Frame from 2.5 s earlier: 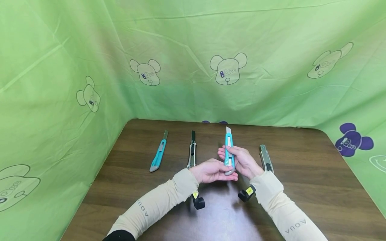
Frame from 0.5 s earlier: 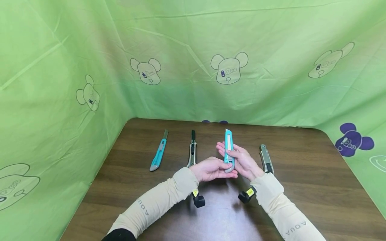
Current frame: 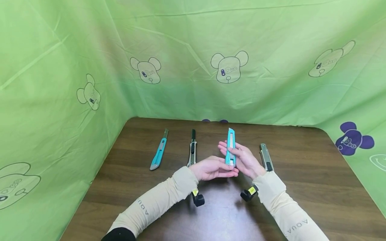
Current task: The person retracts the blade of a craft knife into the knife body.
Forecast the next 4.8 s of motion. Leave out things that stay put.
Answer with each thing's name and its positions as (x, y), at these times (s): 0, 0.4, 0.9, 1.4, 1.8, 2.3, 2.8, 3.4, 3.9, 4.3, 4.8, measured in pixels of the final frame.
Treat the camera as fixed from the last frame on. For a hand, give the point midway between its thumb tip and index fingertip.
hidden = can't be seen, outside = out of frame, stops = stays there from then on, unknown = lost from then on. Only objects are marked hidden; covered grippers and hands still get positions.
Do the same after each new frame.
right hand: (231, 145) (229, 148) (229, 149) (229, 149) (229, 149) (228, 149) (227, 149) (228, 149) (227, 150) (227, 153) (228, 156)

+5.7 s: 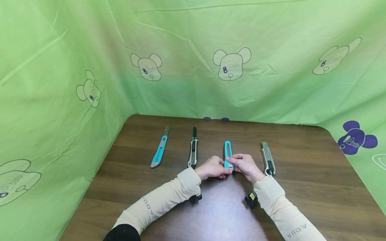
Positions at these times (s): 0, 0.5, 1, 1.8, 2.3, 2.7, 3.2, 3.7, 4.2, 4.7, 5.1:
silver and black craft knife with dark blade: (194, 151) (194, 151) (194, 151) (194, 151) (194, 151) (194, 151) (193, 152) (194, 153) (195, 152) (201, 151) (208, 153)
left hand: (235, 173) (234, 175) (234, 175) (233, 172) (218, 158) (199, 154) (197, 161) (200, 162) (203, 163) (205, 161) (210, 162)
right hand: (232, 159) (233, 162) (235, 163) (237, 160) (236, 152) (222, 152) (207, 156) (203, 157) (206, 156) (209, 153) (212, 147)

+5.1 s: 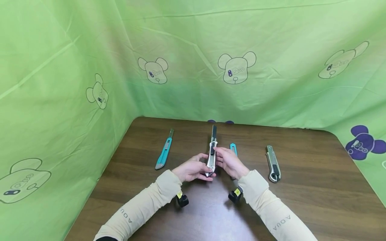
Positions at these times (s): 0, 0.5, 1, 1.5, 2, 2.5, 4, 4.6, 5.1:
silver and black craft knife with dark blade: (212, 155) (218, 154) (220, 155) (219, 155) (220, 156) (220, 156) (218, 154) stops
left hand: (215, 165) (224, 173) (227, 175) (227, 175) (228, 176) (228, 177) (226, 175) (225, 174) (224, 172)

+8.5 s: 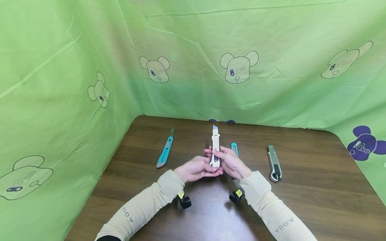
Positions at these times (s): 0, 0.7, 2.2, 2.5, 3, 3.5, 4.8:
silver and black craft knife with dark blade: (216, 149) (215, 149) (216, 148) (216, 148) (215, 148) (214, 148) (205, 153)
left hand: (223, 168) (223, 167) (220, 160) (220, 160) (220, 160) (219, 161) (207, 166)
right hand: (214, 150) (214, 150) (214, 153) (214, 152) (214, 153) (213, 154) (206, 163)

